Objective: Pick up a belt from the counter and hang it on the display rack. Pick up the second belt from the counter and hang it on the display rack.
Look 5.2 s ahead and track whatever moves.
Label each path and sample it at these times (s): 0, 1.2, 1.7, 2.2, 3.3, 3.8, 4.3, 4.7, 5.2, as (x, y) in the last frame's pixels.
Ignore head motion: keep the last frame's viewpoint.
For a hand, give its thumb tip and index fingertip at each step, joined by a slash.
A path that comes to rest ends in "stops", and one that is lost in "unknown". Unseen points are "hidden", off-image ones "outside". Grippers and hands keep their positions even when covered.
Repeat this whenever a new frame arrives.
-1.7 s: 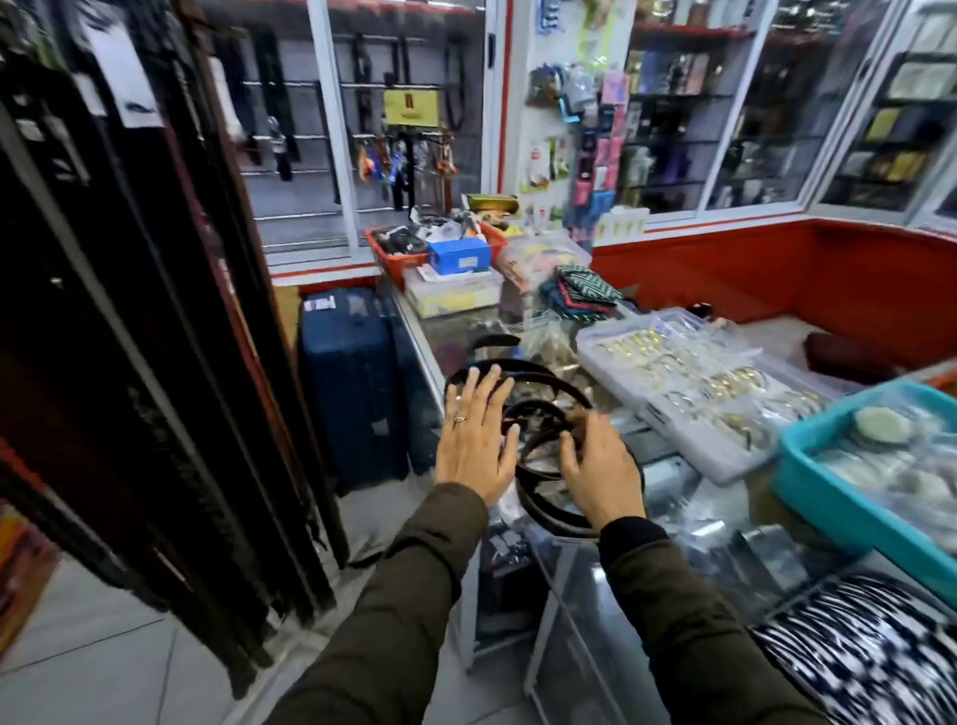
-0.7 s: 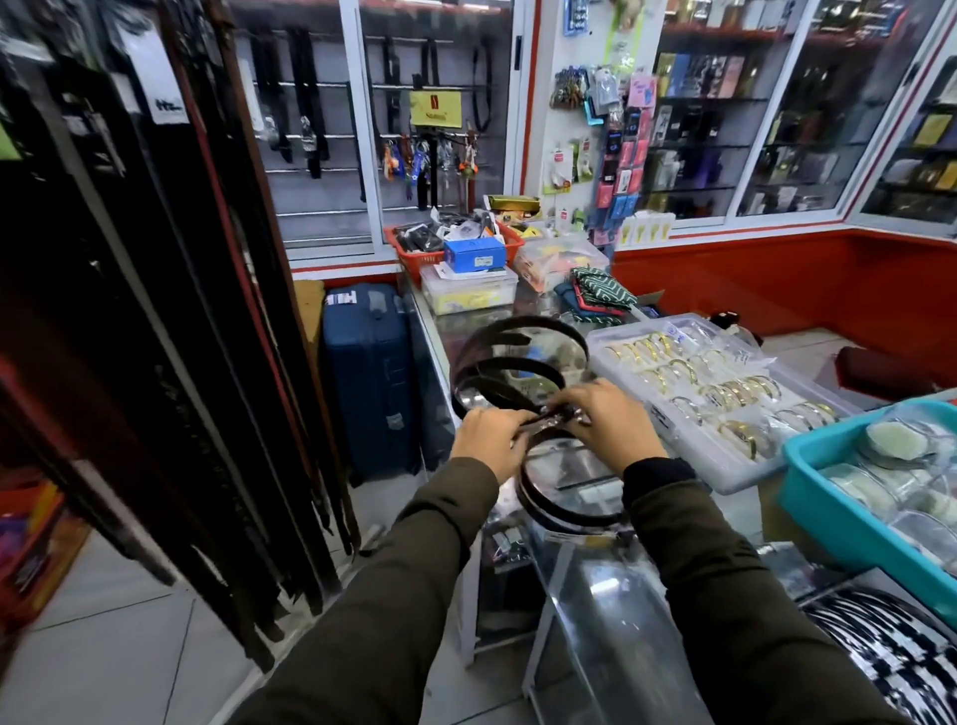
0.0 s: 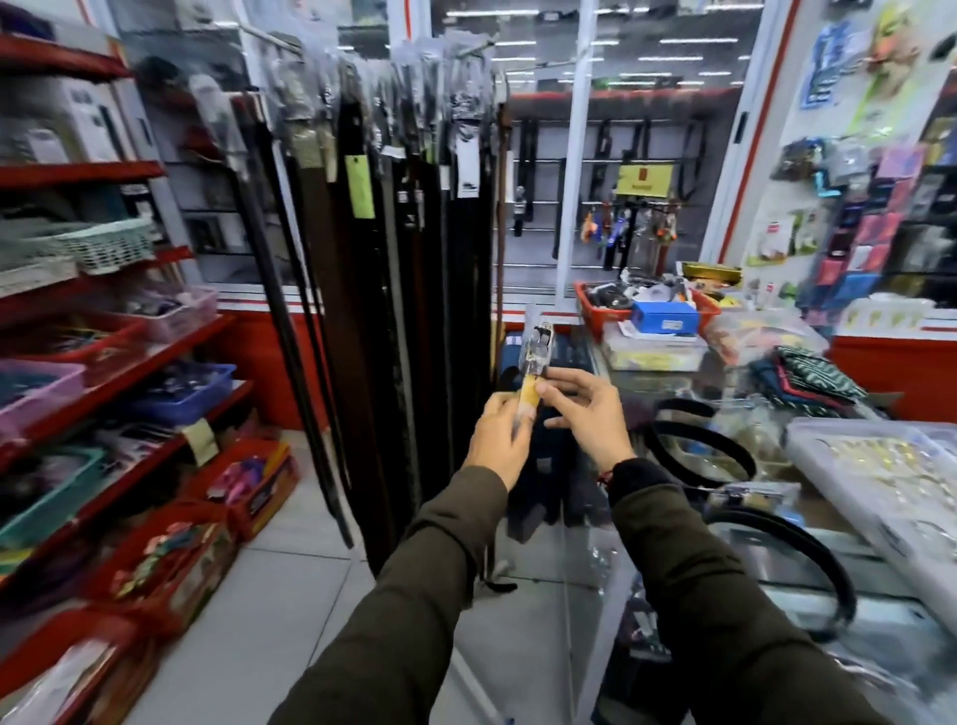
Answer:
dark brown belt with yellow tag: (517, 486) (312, 349) (324, 345) (338, 363) stops
black belt with yellow barcode tag: (778, 568) hidden hidden hidden (772, 569) (769, 514) (558, 530) (438, 489) (319, 374)
left hand: (527, 410)/(528, 401) (223, 75)/(230, 83) (256, 94)/(263, 109) (310, 211)/(289, 159) (770, 636)/(777, 615) (781, 559)/(781, 545) (558, 442)/(556, 422) (420, 340)/(419, 324) (243, 123)/(249, 124)
right hand: (542, 388)/(544, 374) (257, 92)/(267, 75) (278, 109)/(292, 105) (366, 214)/(371, 173) (819, 688)/(796, 690) (797, 578)/(811, 571) (579, 442)/(581, 419) (441, 337)/(444, 321) (272, 126)/(276, 120)

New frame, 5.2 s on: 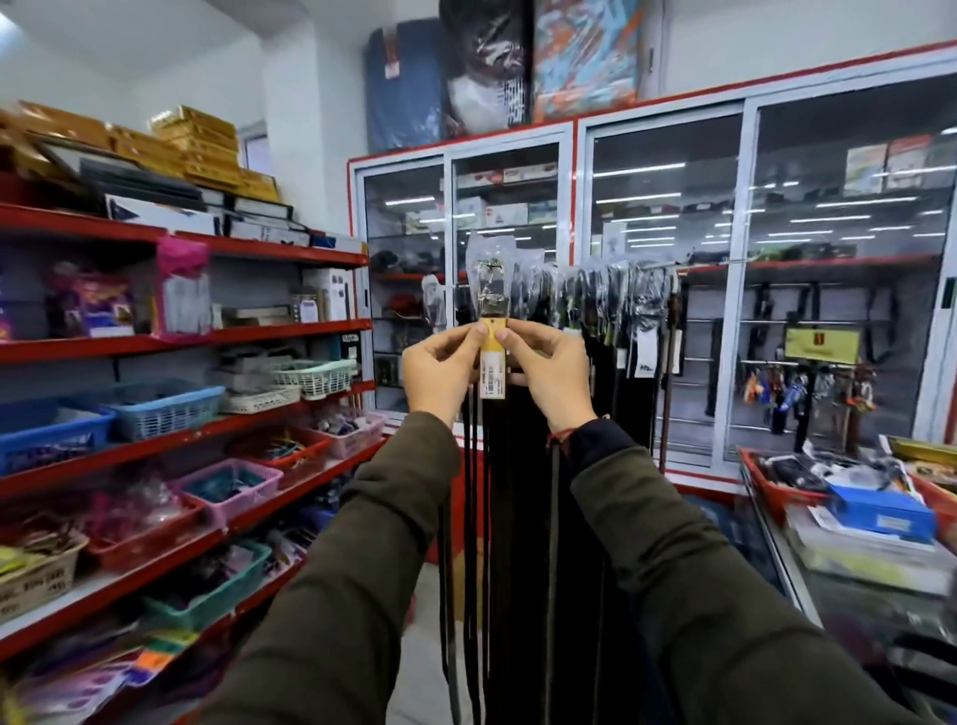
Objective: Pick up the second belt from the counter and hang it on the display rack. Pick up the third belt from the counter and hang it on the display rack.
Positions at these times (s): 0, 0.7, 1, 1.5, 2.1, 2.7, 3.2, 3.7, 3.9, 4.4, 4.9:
black belt with yellow barcode tag: (501, 538) (492, 506) (492, 517) (495, 507) stops
black belt with wrapped buckle: (920, 670) (920, 670) (920, 670) (920, 670) outside (951, 720) (843, 687) outside (713, 697) (673, 526) (694, 500)
left hand: (482, 332)/(483, 331) (483, 310)/(486, 314) (483, 329)/(483, 326) (571, 464)/(575, 425) (889, 702)/(899, 666) outside (855, 711)/(855, 696) (731, 593)/(724, 578) (709, 527)/(700, 519) (682, 367)/(670, 359) (689, 317)/(678, 319)
right hand: (503, 335)/(502, 327) (500, 307)/(500, 308) (510, 335)/(510, 327) (605, 465)/(614, 436) outside outside (891, 707)/(902, 703) (751, 606)/(744, 593) (731, 540)/(724, 521) (703, 375)/(695, 366) (705, 322)/(691, 325)

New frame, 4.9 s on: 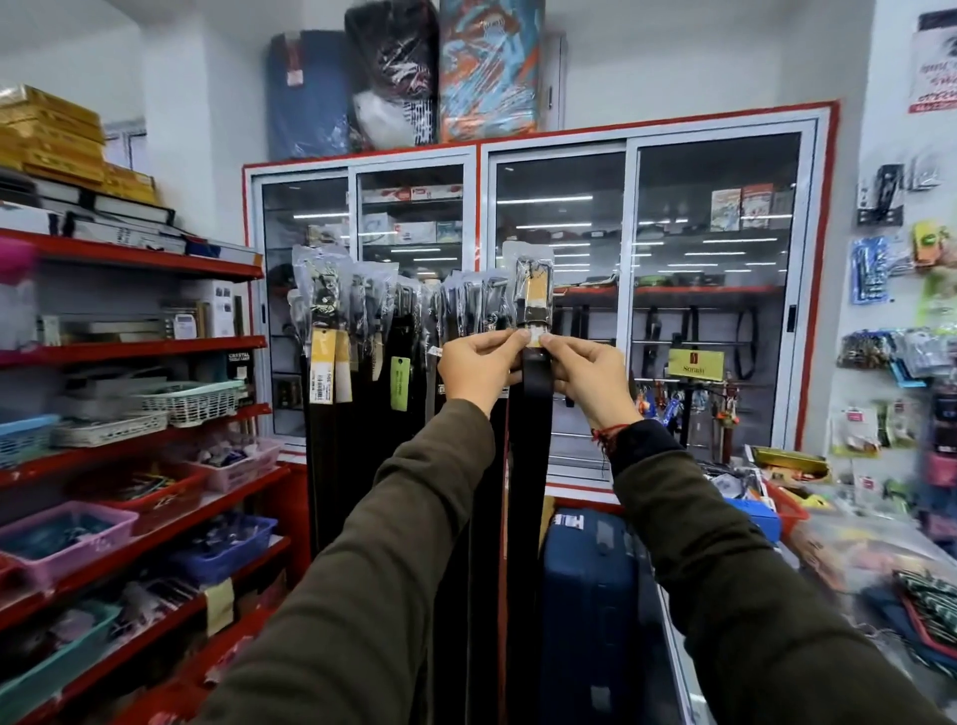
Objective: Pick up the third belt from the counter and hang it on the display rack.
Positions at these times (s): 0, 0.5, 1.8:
left hand: (526, 336)/(520, 338) (509, 346)/(487, 289) (327, 353)/(315, 299)
right hand: (543, 341)/(535, 344) (545, 343)/(563, 297) (341, 352)/(348, 299)

